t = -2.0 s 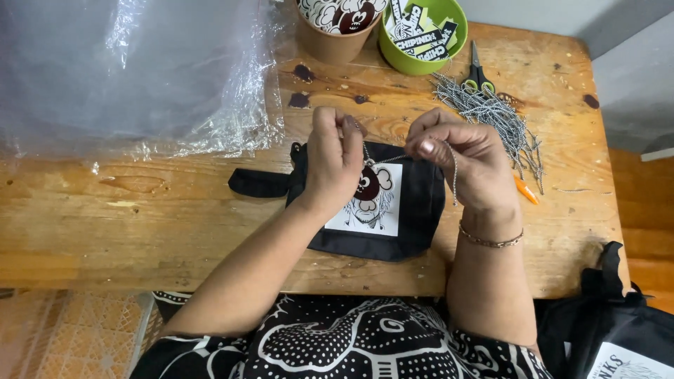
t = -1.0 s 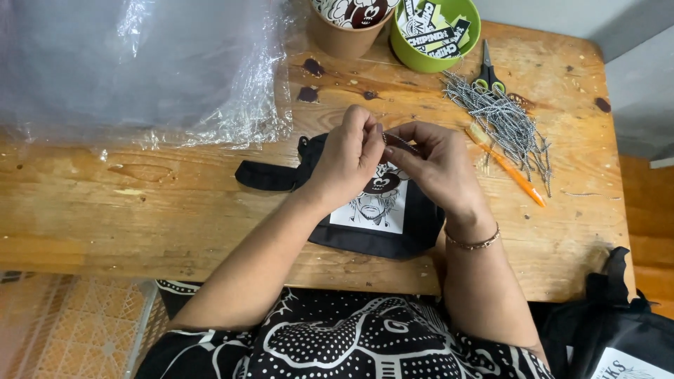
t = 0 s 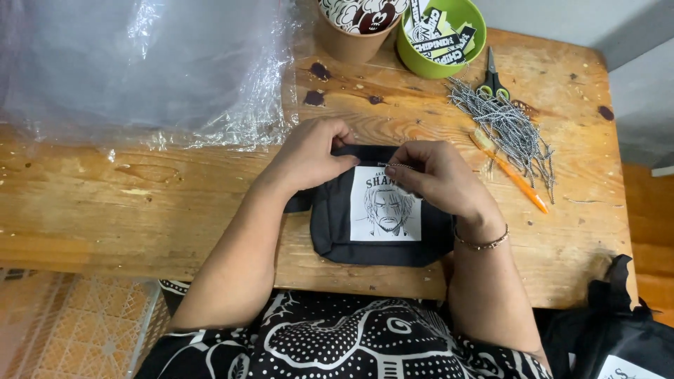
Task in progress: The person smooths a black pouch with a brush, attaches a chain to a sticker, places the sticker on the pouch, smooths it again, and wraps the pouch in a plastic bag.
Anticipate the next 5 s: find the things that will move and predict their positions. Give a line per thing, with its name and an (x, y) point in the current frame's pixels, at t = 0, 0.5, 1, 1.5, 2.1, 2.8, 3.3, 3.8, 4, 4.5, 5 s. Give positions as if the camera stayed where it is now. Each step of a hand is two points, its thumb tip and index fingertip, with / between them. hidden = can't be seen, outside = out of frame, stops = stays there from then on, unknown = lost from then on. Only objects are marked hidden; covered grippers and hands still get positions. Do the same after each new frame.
black pouch with white Shanks print: (381, 205) (391, 205) (390, 206) (390, 213) (393, 218) (402, 217) (405, 221) (405, 221) (406, 219) (409, 222) (412, 223)
skull-and-crossbones sticker tag with chain: (398, 198) (418, 201) (414, 199) (414, 185) (403, 196) (402, 173) (403, 170) (404, 173) (401, 195) (391, 196) (399, 201)
left hand: (352, 164)/(352, 145) (376, 138)/(376, 127) (367, 142)/(366, 123) (368, 145)/(371, 118) (365, 146)/(368, 112) (370, 151)/(364, 115) (371, 155)/(359, 115) (369, 155)/(354, 117) (365, 153)/(352, 115) (357, 157)/(351, 130) (361, 197)/(349, 189)
right hand: (390, 173)/(388, 175) (398, 165)/(396, 166) (398, 166)/(396, 167) (407, 138)/(405, 134) (379, 153)/(377, 148) (384, 153)/(382, 146) (387, 155)/(388, 151) (383, 155)/(388, 156) (380, 156)/(382, 158) (377, 157)/(377, 155) (379, 168)/(379, 171)

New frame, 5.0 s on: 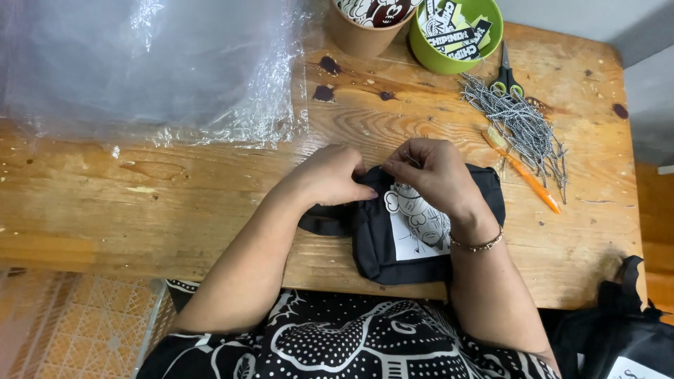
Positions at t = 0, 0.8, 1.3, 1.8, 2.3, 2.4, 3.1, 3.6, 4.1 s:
skull-and-crossbones sticker tag with chain: (411, 200) (417, 194) (411, 195) (411, 193) (406, 174) (406, 175) (406, 166) (412, 199) (413, 198)
left hand: (372, 196)/(359, 188) (374, 168)/(378, 157) (368, 170)/(377, 150) (373, 155)/(373, 145) (375, 153)/(376, 143) (373, 152)/(374, 142) (372, 153)/(376, 145) (373, 151)/(378, 144) (378, 151)/(379, 150)
right hand: (391, 166)/(391, 169) (399, 148)/(399, 152) (391, 147)/(391, 147) (390, 150)/(391, 151) (383, 146)/(386, 145) (383, 146)/(384, 143) (388, 151)/(391, 151) (387, 149)/(388, 145) (380, 154)/(384, 150)

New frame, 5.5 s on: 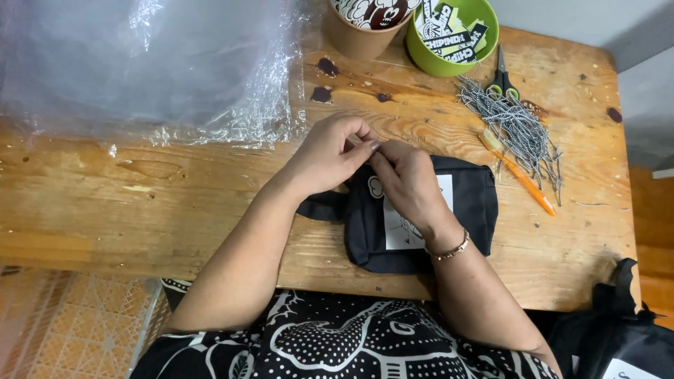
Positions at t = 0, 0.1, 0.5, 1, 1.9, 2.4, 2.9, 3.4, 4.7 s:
left hand: (371, 145)/(375, 145) (368, 140)/(374, 137) (370, 146)/(377, 144) (369, 152)/(364, 148) (370, 151)/(371, 148) (362, 153)/(366, 152) (362, 159)/(369, 153) (363, 153)/(366, 154) (350, 157)/(356, 149)
right hand: (377, 150)/(371, 162) (376, 149)/(367, 164) (381, 146)/(380, 169) (378, 150)/(367, 161) (369, 159)/(364, 166) (377, 152)/(369, 165) (370, 173)/(371, 164) (377, 160)/(372, 154) (358, 161)/(356, 158)

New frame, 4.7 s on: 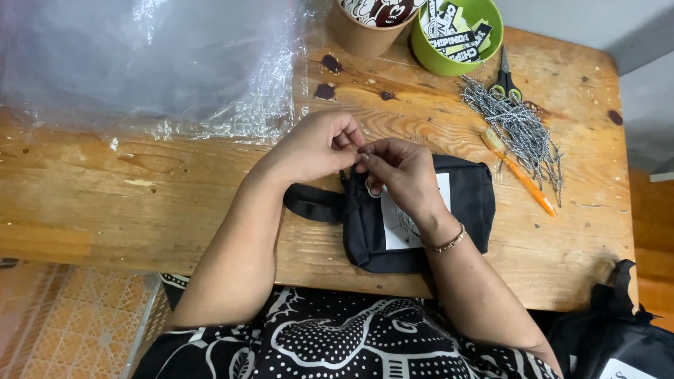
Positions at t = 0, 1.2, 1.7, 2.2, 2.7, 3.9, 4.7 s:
left hand: (354, 154)/(360, 146) (376, 153)/(379, 152) (371, 154)/(381, 146) (366, 147)/(367, 150) (370, 155)/(364, 157) (367, 154)/(373, 152) (355, 137)/(356, 139)
right hand: (362, 158)/(360, 155) (370, 160)/(366, 171) (381, 151)/(376, 157) (372, 160)/(372, 161) (378, 150)/(370, 154) (381, 149)/(375, 146) (375, 173)/(374, 167)

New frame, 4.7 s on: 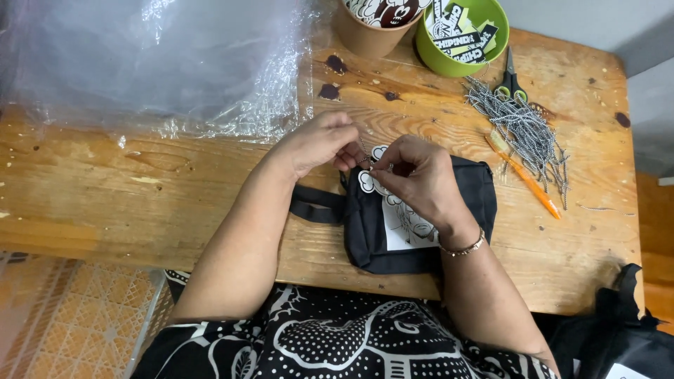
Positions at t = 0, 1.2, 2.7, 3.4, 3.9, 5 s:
black pouch with white Shanks print: (417, 215) (415, 219) (420, 210) (418, 207) (407, 197) (396, 183)
skull-and-crossbones sticker tag with chain: (383, 181) (385, 204) (398, 185) (394, 178) (386, 162) (358, 146)
orange toothbrush: (523, 176) (523, 176) (523, 176) (523, 176) (524, 171) (478, 183)
left hand: (357, 137)/(359, 139) (376, 199)/(367, 165) (388, 162)/(374, 127) (377, 196)/(388, 180) (383, 191)/(394, 149) (399, 214)/(374, 155)
right hand: (377, 173)/(376, 167) (404, 185)/(411, 179) (395, 192)/(415, 153) (418, 198)/(413, 174) (498, 156)/(502, 150) (459, 164)/(456, 145)

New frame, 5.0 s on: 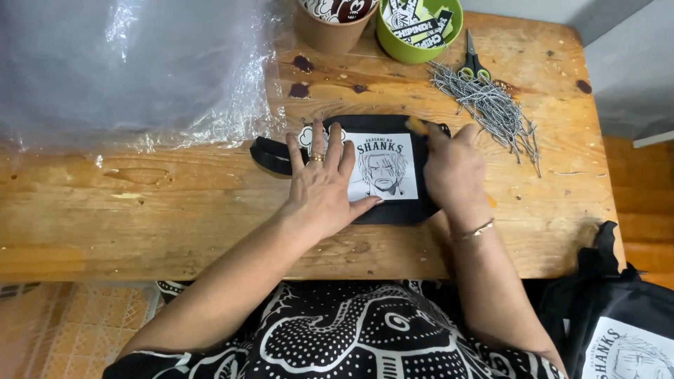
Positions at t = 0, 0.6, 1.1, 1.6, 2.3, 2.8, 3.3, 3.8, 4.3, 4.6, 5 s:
black pouch with white Shanks print: (371, 169) (373, 160) (375, 158) (375, 156) (373, 146) (374, 154) stops
orange toothbrush: (451, 161) (474, 131) (430, 175) (432, 202) (396, 220) (471, 161) (480, 134) (422, 169) (437, 171) (432, 166) (437, 148)
left hand: (378, 200)/(348, 147) (382, 189)/(347, 140) (379, 190)/(349, 136) (354, 171)/(349, 135) (355, 172)/(353, 136) (348, 179)/(355, 147) (347, 179)/(360, 149) (345, 180)/(355, 135) (345, 152)/(345, 122) (347, 161)/(350, 127) (344, 171)/(359, 152)
right hand: (432, 146)/(427, 128) (457, 138)/(457, 127) (418, 172)/(416, 166) (422, 210)/(415, 196) (382, 218)/(376, 209) (460, 160)/(461, 152) (473, 131)/(474, 125) (403, 158)/(397, 152) (421, 165)/(421, 159) (418, 168)/(420, 162) (429, 137)/(427, 138)

